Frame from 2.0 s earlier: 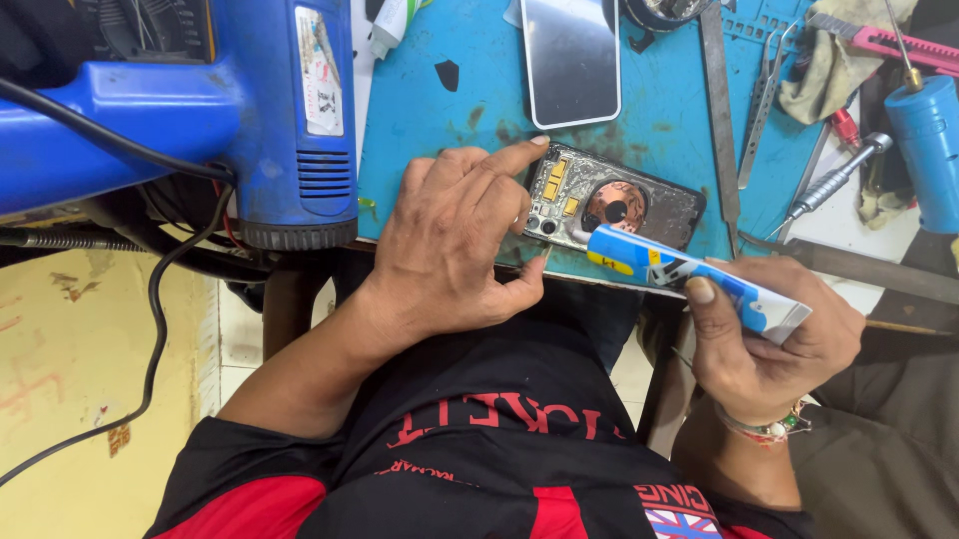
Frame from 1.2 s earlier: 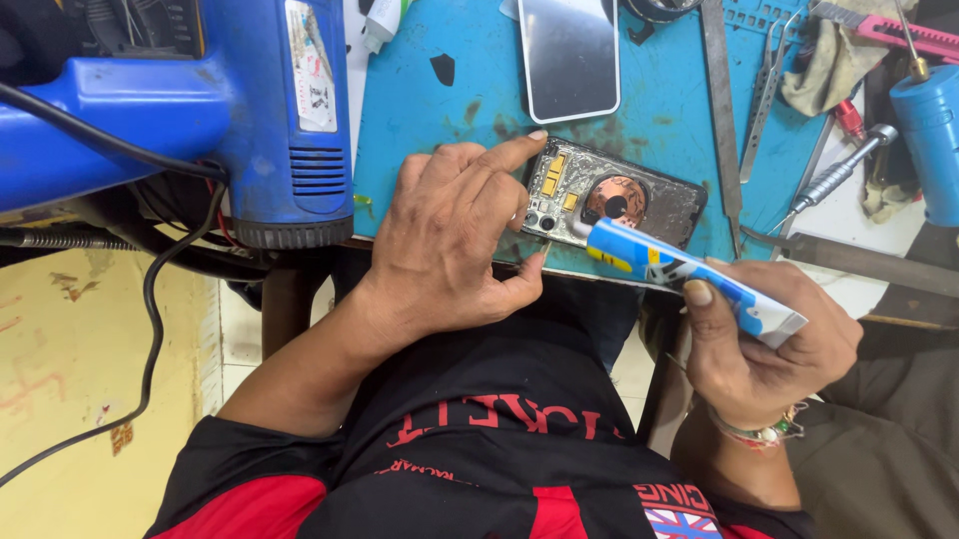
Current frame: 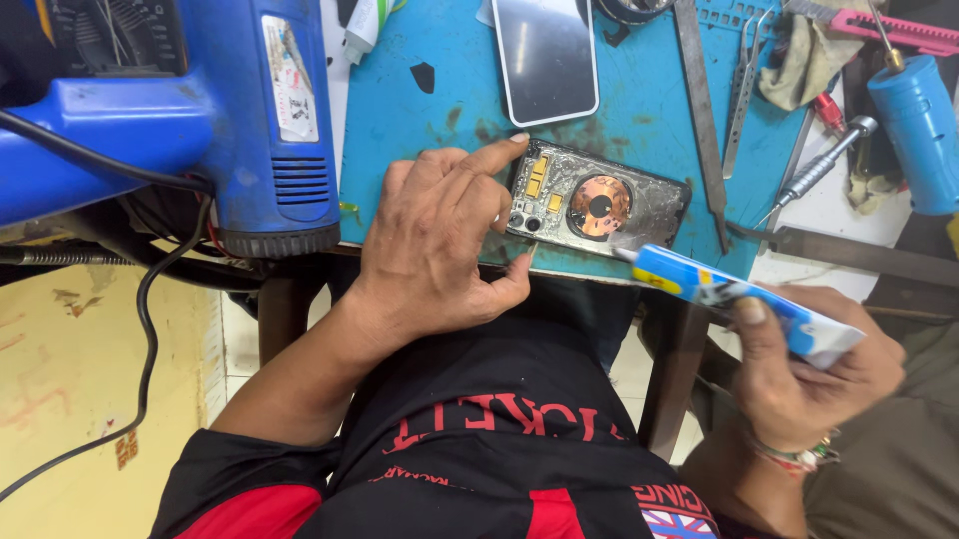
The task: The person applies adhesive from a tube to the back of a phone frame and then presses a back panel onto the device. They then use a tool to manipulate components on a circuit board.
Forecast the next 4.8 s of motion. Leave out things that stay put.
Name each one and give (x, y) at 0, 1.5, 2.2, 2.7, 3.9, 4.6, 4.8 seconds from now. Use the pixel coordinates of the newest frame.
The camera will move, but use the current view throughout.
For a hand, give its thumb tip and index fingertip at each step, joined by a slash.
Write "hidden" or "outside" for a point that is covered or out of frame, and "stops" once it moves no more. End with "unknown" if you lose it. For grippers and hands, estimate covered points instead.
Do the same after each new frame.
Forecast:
blue and white adhesive tube: (740, 301) (723, 226) (785, 266) (774, 262) (810, 261) (780, 293) (790, 308)
right hand: (752, 292)/(762, 297) (737, 215)/(749, 225) (795, 251)/(797, 267) (779, 255)/(789, 262) (818, 260)/(830, 263) (792, 291)/(800, 293) (796, 309)/(803, 309)

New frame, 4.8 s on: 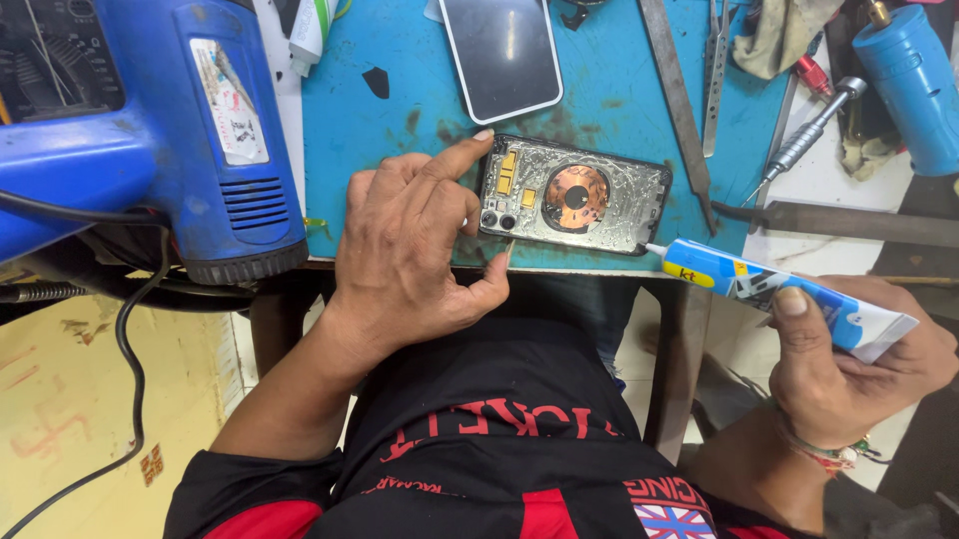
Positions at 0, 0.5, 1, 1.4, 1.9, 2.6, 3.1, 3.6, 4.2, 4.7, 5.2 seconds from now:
blue and white adhesive tube: (782, 293) (788, 285) (787, 266) (797, 256) (774, 276) (673, 257) (674, 233) (646, 205) (648, 184) (622, 210) (645, 231)
right hand: (787, 294)/(797, 293) (791, 285)/(801, 287) (796, 276)/(808, 278) (807, 258)/(816, 266) (781, 278)/(794, 280) (674, 244)/(693, 240) (676, 222)/(691, 220) (647, 197)/(666, 194) (649, 178)/(671, 184) (623, 198)/(643, 197) (646, 220)/(666, 221)

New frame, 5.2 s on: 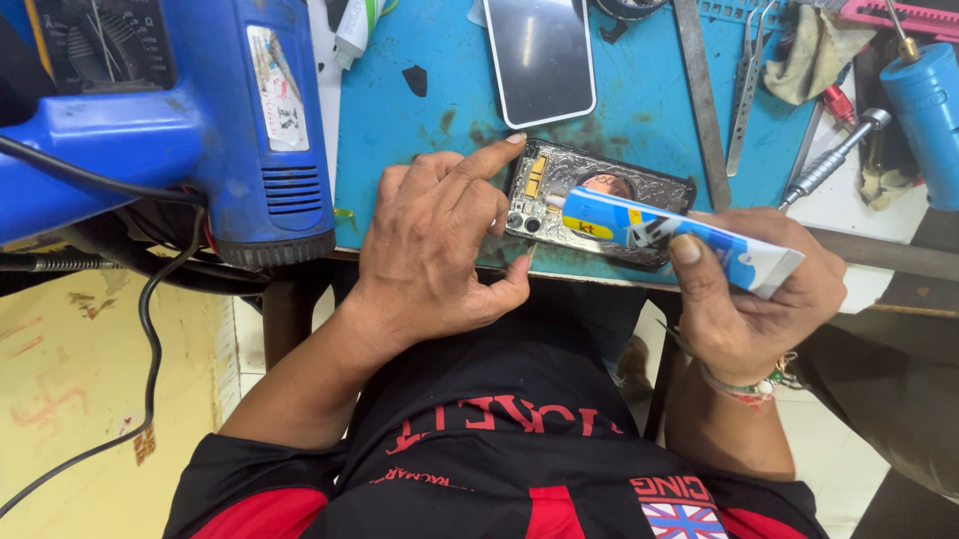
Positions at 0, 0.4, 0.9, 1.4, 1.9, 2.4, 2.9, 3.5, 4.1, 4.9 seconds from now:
blue and white adhesive tube: (677, 237) (659, 261) (634, 275) (612, 295) (647, 300) (731, 257) (641, 271) (635, 271) (642, 281) (607, 342)
phone frame with copper coil: (599, 199) (601, 202) (598, 203) (597, 203) (596, 208) (605, 224) stops
left hand: (516, 262)/(488, 224) (516, 263)/(489, 224) (514, 262)/(485, 226) (515, 264)/(485, 224) (516, 264)/(485, 226) (403, 170)/(446, 183) (479, 195)/(522, 195) (487, 200)/(526, 210) (499, 196)/(541, 212) (501, 177)/(537, 229)
right hand: (681, 226)/(698, 229) (662, 249)/(685, 247) (633, 260)/(660, 259) (617, 292)/(643, 280) (651, 284)/(675, 284) (767, 279)/(759, 243) (690, 281)/(665, 244) (683, 282)/(661, 246) (690, 307)/(677, 267) (623, 360)/(660, 354)

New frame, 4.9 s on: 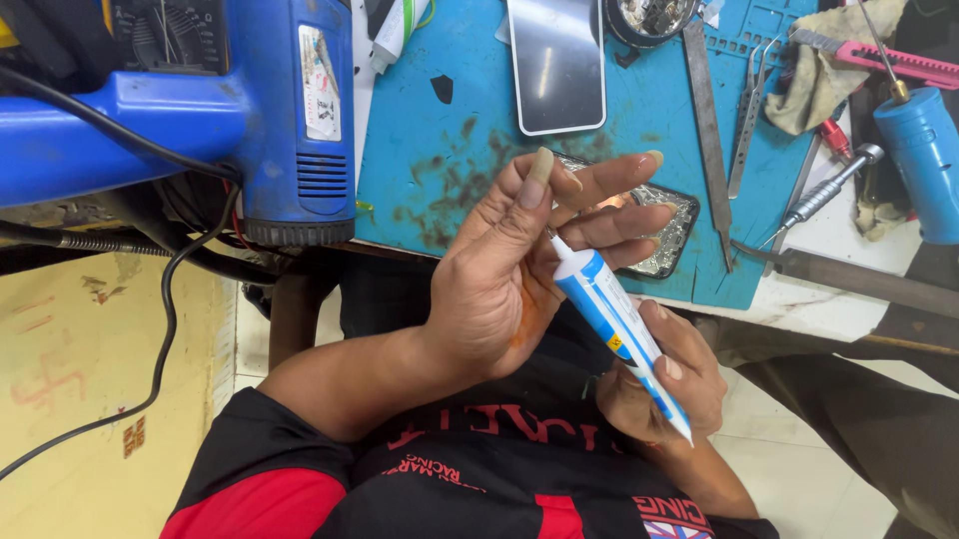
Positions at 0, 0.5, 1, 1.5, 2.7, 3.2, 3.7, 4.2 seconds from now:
blue and white adhesive tube: (619, 332) (641, 313) outside hidden hidden hidden hidden hidden
phone frame with copper coil: (617, 214) (617, 214) (617, 214) (617, 214) (586, 206) (582, 196) stops
black phone back panel: (556, 54) (556, 54) (556, 54) (551, 35) (590, 203) (586, 196) stops
left hand: (530, 170)/(561, 218) (567, 223)/(621, 225) (494, 246)/(521, 199) (424, 274)/(425, 237) (501, 265)/(492, 240) (513, 248)/(505, 217) stops
right hand: (631, 360)/(667, 353) (661, 348)/(691, 305) (736, 238)/(724, 164) (524, 110)/(567, 79) (598, 270)/(599, 206) (592, 265)/(590, 204) (592, 263)/(588, 202) (582, 251)/(586, 202)

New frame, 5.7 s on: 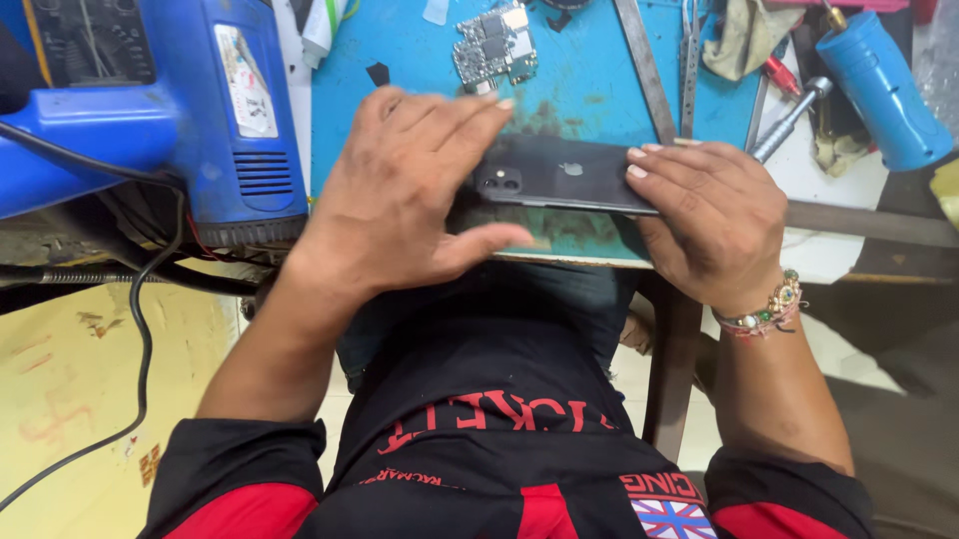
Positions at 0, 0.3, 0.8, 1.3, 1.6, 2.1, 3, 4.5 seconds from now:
phone frame with copper coil: (568, 183) (574, 175) (603, 183) (646, 243) (648, 248) (863, 259) hidden hidden
black phone back panel: (569, 171) (576, 163) (607, 175) (643, 251) (645, 258) (862, 264) hidden hidden
translucent cone-shaped nozzle: (436, 10) (436, 10) (436, 10) (436, 10) (436, 10) (436, 10) (436, 10) outside
left hand: (507, 229)/(502, 108) (517, 187)/(539, 155) (530, 202)/(546, 150) (563, 216)/(596, 221) (590, 234)/(604, 233) (604, 283)/(620, 172) (536, 216)/(535, 178) (503, 212)/(484, 207)
right hand: (633, 202)/(636, 173) (636, 186)/(640, 164) (685, 211)/(681, 193) (744, 261)/(738, 205) (730, 265)/(726, 227) (841, 273)/(822, 266) (708, 177)/(739, 159) (438, 7)/outside

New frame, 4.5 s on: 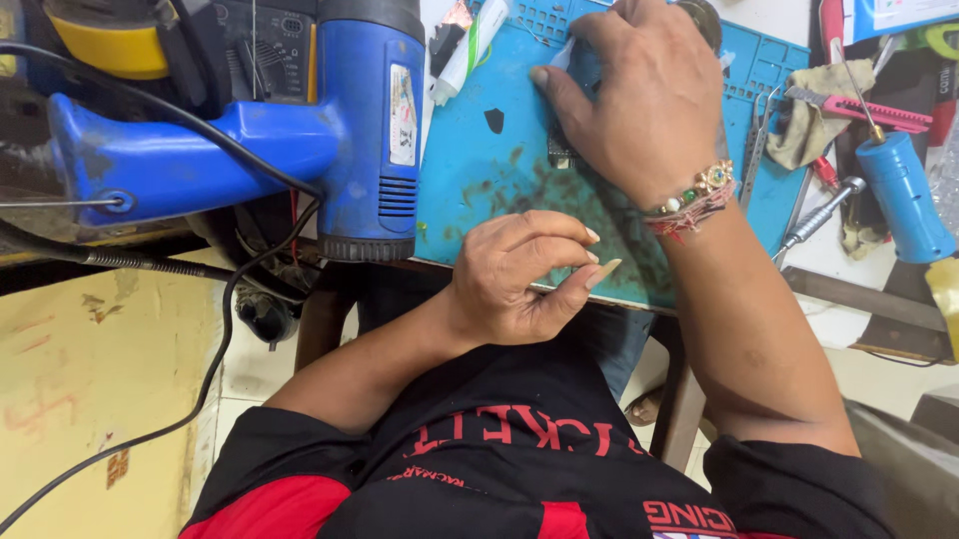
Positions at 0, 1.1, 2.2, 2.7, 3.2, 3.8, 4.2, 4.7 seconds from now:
small circuit board: (560, 147) (560, 147) (560, 147) (560, 147) (560, 147) (579, 161) (573, 204) (578, 202)
translucent cone-shaped nozzle: (562, 57) (573, 224) (583, 224) (613, 93) hidden hidden hidden hidden
pink utility knife: (869, 112) (869, 112) (869, 112) (869, 112) (869, 112) (869, 112) (909, 118) outside
left hand: (597, 270)/(583, 264) (572, 234)/(575, 211) (578, 241)/(581, 227) (583, 263)/(561, 147) (579, 241)/(573, 186) (575, 203)/(590, 118) (564, 240)/(593, 168) (559, 245)/(576, 209)
right hand: (552, 80)/(584, 39) (743, 76)/(751, 52) (595, 235)/(610, 228) (653, 82)/(662, 90) outside (782, 193)/(805, 182) (834, 143)/(819, 121) (890, 95)/(879, 81)

